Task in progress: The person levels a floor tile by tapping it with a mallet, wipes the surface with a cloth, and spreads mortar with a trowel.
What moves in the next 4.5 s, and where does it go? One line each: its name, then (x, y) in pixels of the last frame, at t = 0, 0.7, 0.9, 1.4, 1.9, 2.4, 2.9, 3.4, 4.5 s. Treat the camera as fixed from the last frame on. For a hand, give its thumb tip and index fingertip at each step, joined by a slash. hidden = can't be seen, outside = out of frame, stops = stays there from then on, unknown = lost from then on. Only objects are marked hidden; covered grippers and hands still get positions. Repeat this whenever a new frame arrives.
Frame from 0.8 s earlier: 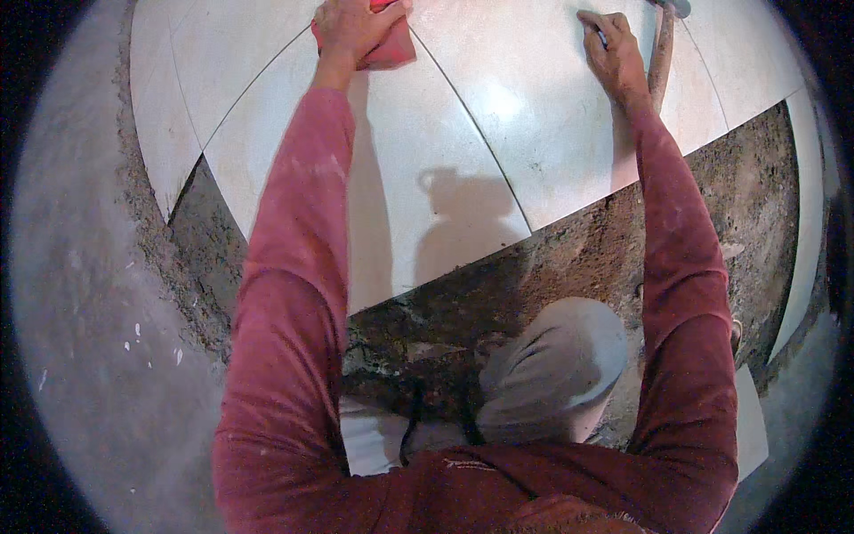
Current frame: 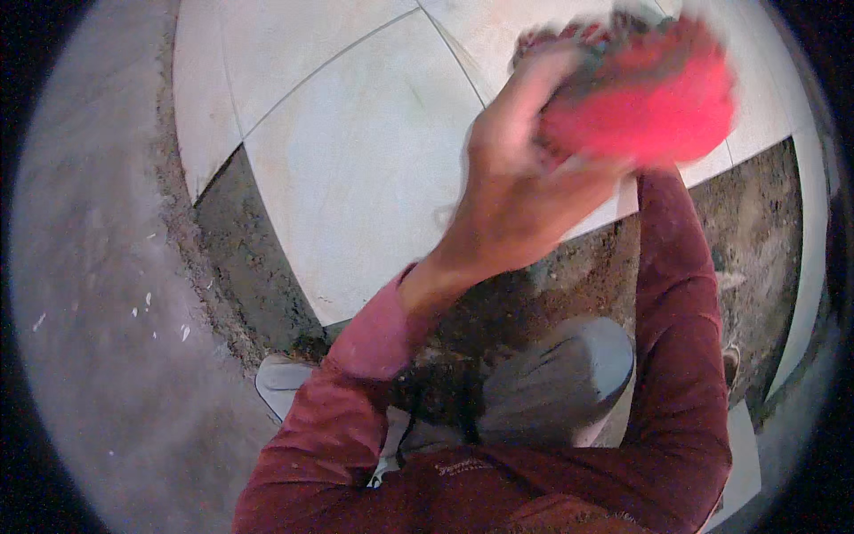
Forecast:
red cloth: (634, 93) (601, 5) (601, 5) (601, 5) (601, 5) (601, 5) (601, 5) outside (584, 257)
left hand: (643, 170)/(620, 88) (450, 73)/(413, 41) (456, 70)/(420, 38) (452, 19)/outside (409, 33)/(388, 11) (370, 159)/(341, 135) (359, 159)/(337, 134) (374, 156)/(349, 129) (364, 160)/(337, 136)
right hand: (618, 68)/(615, 53) (616, 68)/(611, 52) (617, 69)/(615, 52) (610, 61)/(612, 48) (611, 53)/(614, 40) (619, 60)/(619, 42) (385, 124)/(383, 83) (620, 9)/outside (574, 287)/(569, 270)

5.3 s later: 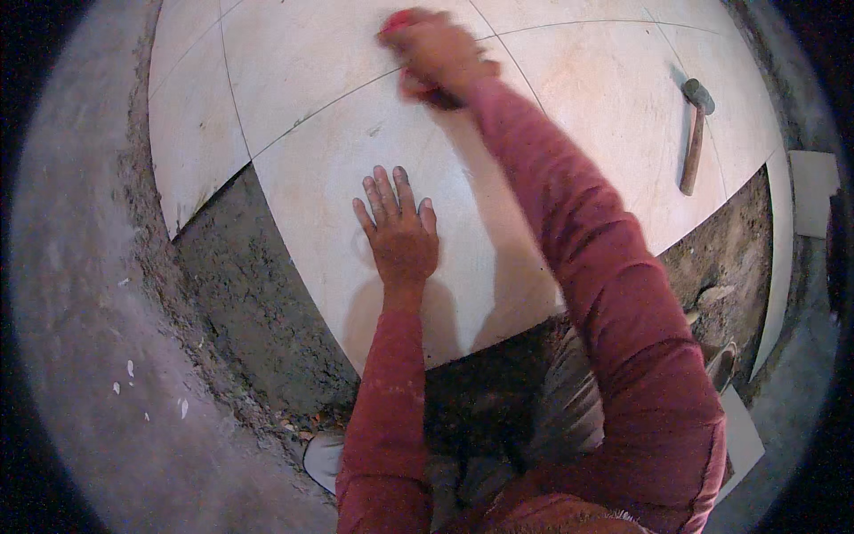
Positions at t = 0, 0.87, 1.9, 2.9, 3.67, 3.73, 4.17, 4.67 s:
red cloth: (430, 60) (654, 122) (515, 126) (651, 184) (661, 281) stops
wooden-handled trowel: (705, 304) (705, 304) (705, 304) (705, 304) (705, 304) (705, 304) (710, 340) (723, 344)
left hand: (425, 204)/(396, 172) (446, 187)/(414, 155) (452, 191)/(416, 162) (485, 202)/(458, 163) (189, 367)/(163, 345) (156, 364)/(133, 346) (168, 388)/(111, 333) unknown
right hand: (412, 54)/(397, 41) (695, 128)/(709, 108) (440, 126)/(426, 88) (699, 188)/(711, 162) (690, 386)/(692, 379) (677, 360)/(678, 353) (699, 322)/(699, 313) (693, 363)/(702, 340)

